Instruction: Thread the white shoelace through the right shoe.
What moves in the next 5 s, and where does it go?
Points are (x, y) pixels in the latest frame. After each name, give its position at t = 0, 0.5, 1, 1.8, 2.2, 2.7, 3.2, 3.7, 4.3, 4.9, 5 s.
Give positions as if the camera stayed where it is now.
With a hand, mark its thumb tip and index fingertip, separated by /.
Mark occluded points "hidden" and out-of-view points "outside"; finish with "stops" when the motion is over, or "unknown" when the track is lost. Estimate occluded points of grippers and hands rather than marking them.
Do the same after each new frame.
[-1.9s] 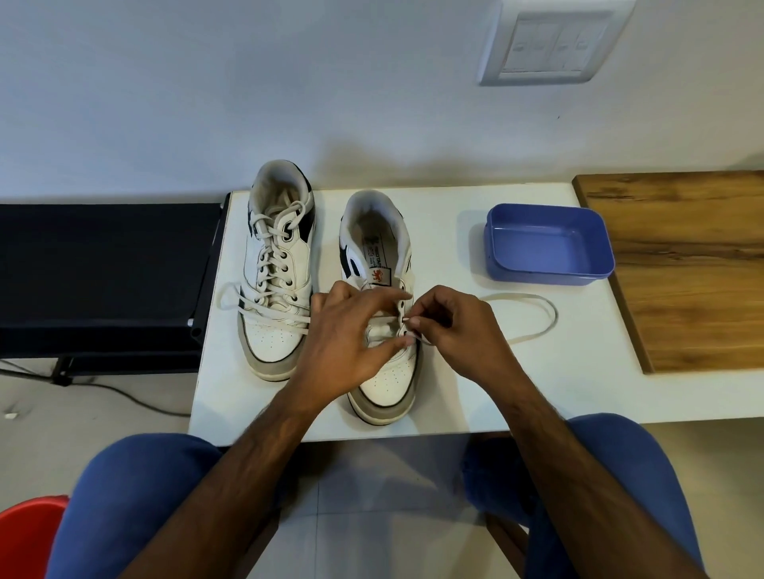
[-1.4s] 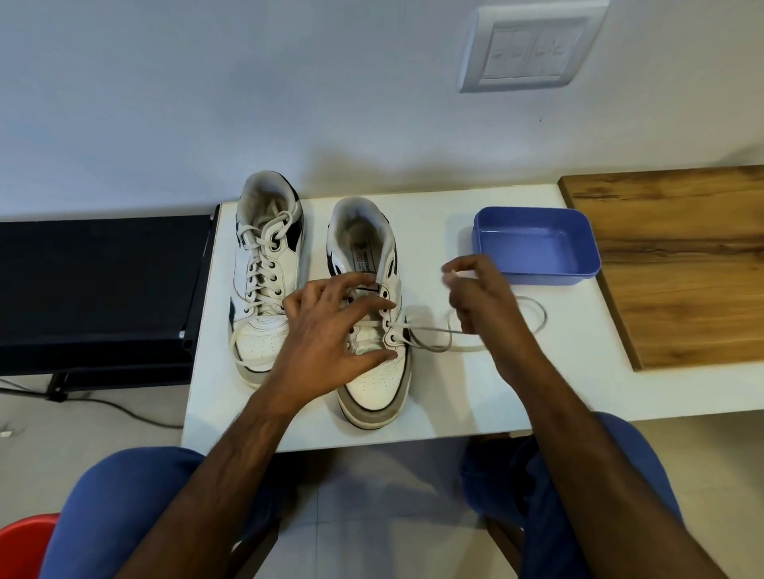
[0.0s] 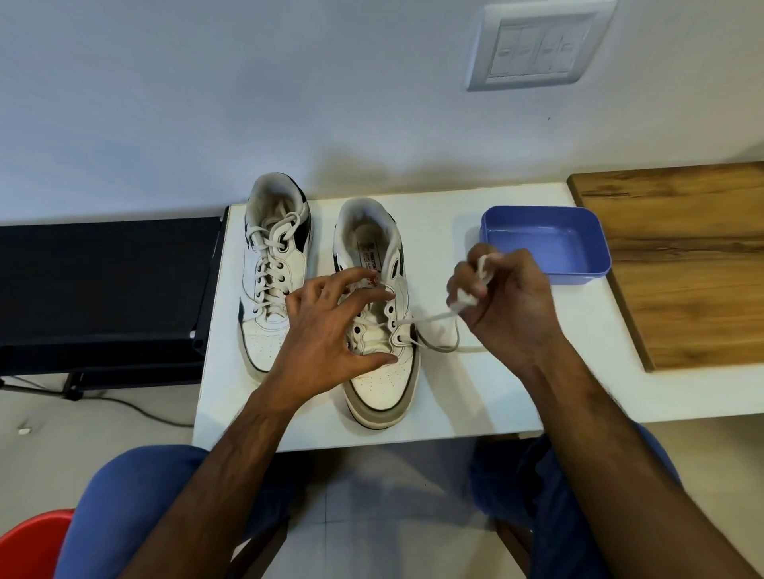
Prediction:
white shoelace: (430, 319) (412, 327) (421, 317) (393, 329) (396, 330) (397, 331) (396, 331) (401, 332) (427, 291) (414, 328) (410, 332)
left hand: (399, 359)/(388, 292) (387, 361)/(378, 283) (375, 346)/(358, 318) (381, 331)/(377, 325) (385, 335)/(382, 320) (386, 330)/(385, 317) (387, 333)/(383, 328) (384, 319)/(385, 314) (383, 324)/(382, 308) (362, 309)/(375, 292) (356, 308)/(369, 285)
right hand: (479, 259)/(483, 271) (418, 293)/(425, 299) (435, 275)/(435, 283) (398, 329)/(404, 326) (399, 325)/(403, 322) (406, 326)/(399, 325) (403, 326)/(397, 323) (412, 307)/(396, 302) (483, 144)/(465, 144) (444, 309)/(444, 307) (424, 346)/(434, 341)

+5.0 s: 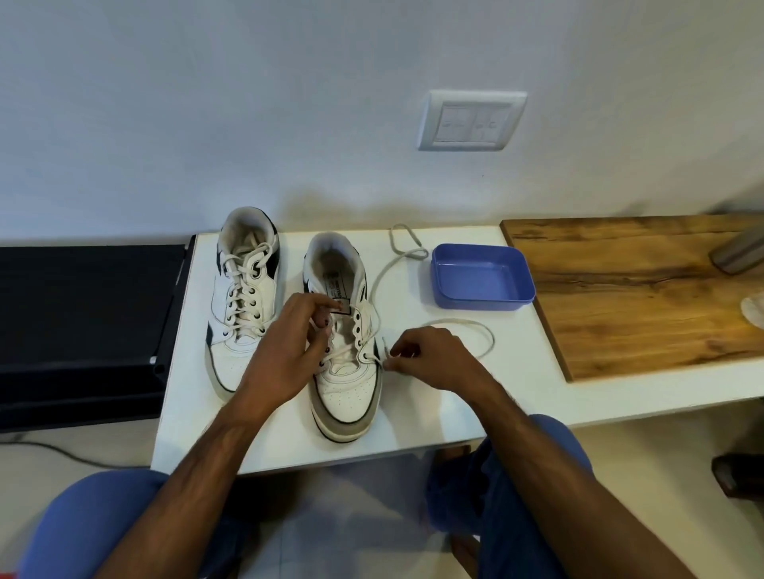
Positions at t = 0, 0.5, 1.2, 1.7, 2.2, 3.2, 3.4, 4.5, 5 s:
white shoelace: (372, 352) (361, 351) (332, 356) (327, 360) (325, 359) (320, 349) (335, 348) (332, 345) (318, 343)
left hand: (324, 329)/(337, 308) (310, 326)/(317, 308) (319, 338)/(314, 340) (315, 337)/(311, 340) (316, 337)/(311, 340) (217, 274)/(221, 301) (323, 339)/(310, 342) (328, 336)/(305, 341) (255, 277)/(261, 285)
right hand: (385, 364)/(393, 360) (387, 362)/(384, 352) (332, 347)/(325, 343) (333, 346)/(324, 344) (333, 350)/(324, 343) (337, 359)/(332, 326) (343, 343)/(339, 316) (345, 336)/(332, 318) (349, 331)/(336, 315)

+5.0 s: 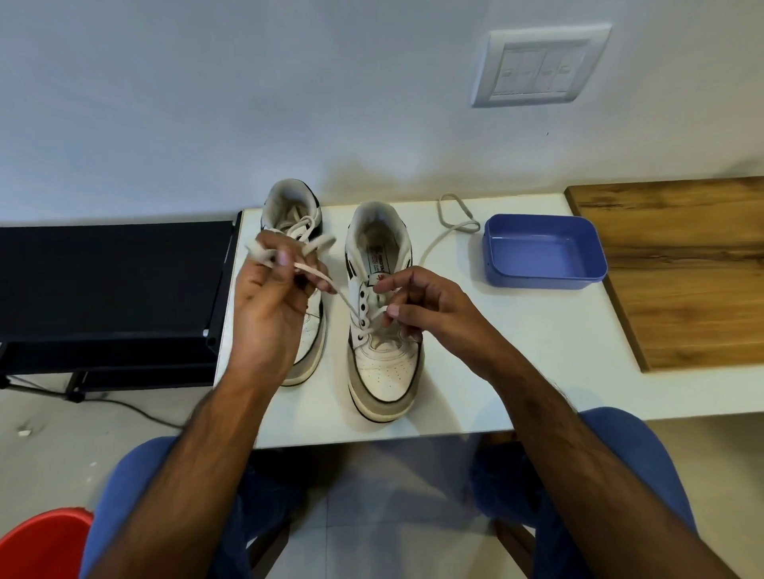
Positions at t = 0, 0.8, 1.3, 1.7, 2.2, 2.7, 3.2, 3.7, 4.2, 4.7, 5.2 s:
white shoelace: (362, 321) (363, 325) (373, 327) (374, 324) (387, 326) (369, 326) (379, 319) (391, 325) (401, 320) stops
left hand: (296, 250)/(302, 259) (335, 280)/(340, 294) (354, 334)/(345, 326) (336, 314)/(324, 315) (313, 276)/(309, 294) (291, 273)/(321, 247) (351, 289)/(364, 282) (379, 306)/(378, 298) (393, 310)/(391, 305) (395, 311)/(393, 303) (393, 309)/(394, 299)
right hand: (393, 309)/(381, 291) (406, 325)/(380, 306) (399, 330)/(397, 319) (415, 318)/(402, 313) (426, 297)/(415, 294) (382, 313)/(359, 308) (395, 293)/(382, 289) (395, 313)/(416, 305) (408, 311)/(417, 305) (409, 308)/(415, 304) (399, 305)/(414, 302)

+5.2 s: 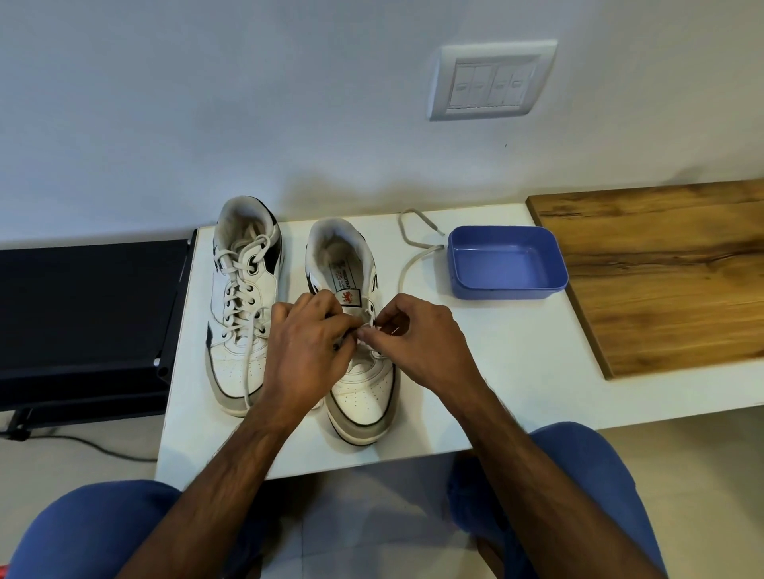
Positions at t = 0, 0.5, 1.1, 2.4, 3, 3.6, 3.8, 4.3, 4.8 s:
white shoelace: (364, 345) (362, 351) (366, 349) (360, 345) (364, 342) (375, 336) (379, 338) (376, 336) (382, 342)
left hand: (355, 330)/(356, 319) (360, 331)/(358, 322) (363, 336)/(362, 327) (342, 309)/(344, 297) stops
right hand: (360, 326)/(377, 322) (367, 333)/(378, 327) (371, 332)/(379, 331) (377, 330)/(389, 334) (378, 332)/(390, 331) (387, 319)/(420, 303) (380, 332)/(401, 310) (393, 313)/(401, 321) (392, 324)/(397, 338)

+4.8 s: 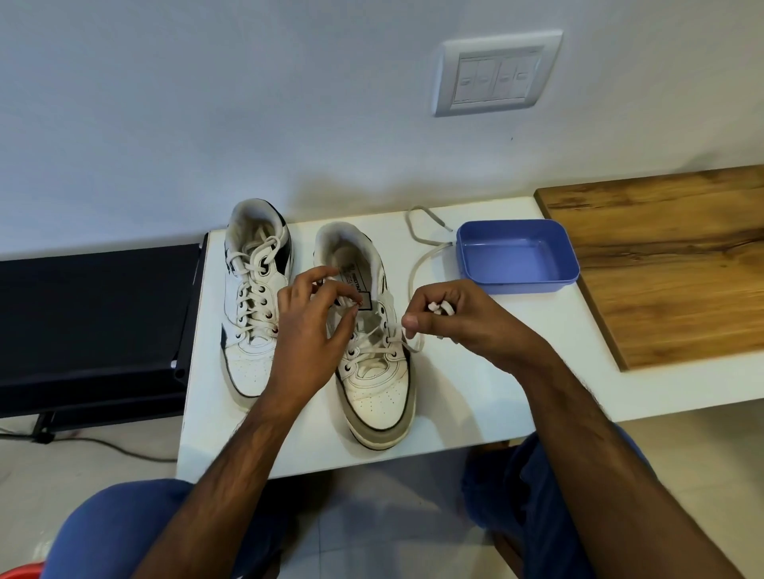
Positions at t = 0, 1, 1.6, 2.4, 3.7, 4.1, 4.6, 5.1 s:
white shoelace: (394, 338) (435, 281) (393, 299) (385, 357) (371, 350) (357, 356) (355, 357) (362, 360)
left hand: (352, 309)/(355, 295) (418, 362)/(398, 360) (341, 288)/(341, 315) (384, 344)/(378, 302) (357, 321)/(338, 288) (341, 324)/(330, 290) (343, 325)/(333, 286) (355, 340)/(334, 346)
right hand: (402, 320)/(408, 333) (473, 252)/(471, 248) (433, 252)/(438, 289) (367, 316)/(370, 335) (373, 315)/(367, 309) (358, 330)/(356, 327) (352, 330)/(349, 328) (363, 332)/(359, 310)

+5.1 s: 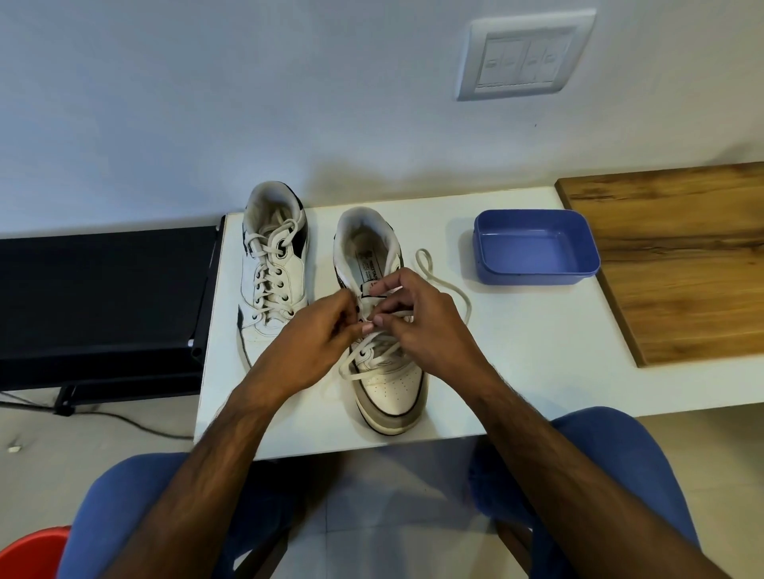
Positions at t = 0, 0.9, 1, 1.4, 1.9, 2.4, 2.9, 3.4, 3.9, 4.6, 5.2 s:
white shoelace: (377, 345) (373, 341) (372, 339) (370, 334) (372, 330) (380, 322) (369, 322) (368, 323) (357, 332) (357, 313) (377, 321)
left hand: (371, 325)/(350, 329) (371, 324)/(353, 342) (351, 303)/(341, 326) (325, 284)/(320, 303) (335, 289)/(336, 311) (368, 326)/(344, 321) (301, 256)/(297, 281) (300, 266)/(314, 258) (344, 287)/(342, 274) (304, 263)/(288, 244) (362, 296)/(376, 266)
right hand: (379, 317)/(375, 294) (389, 310)/(371, 300) (389, 309)/(372, 299) (390, 311)/(372, 302) (389, 308)/(379, 300) (394, 307)/(382, 302) (396, 305)/(379, 303) (399, 301)/(383, 293) (344, 313)/(345, 292) (369, 341)/(374, 326) (375, 300)/(404, 298)

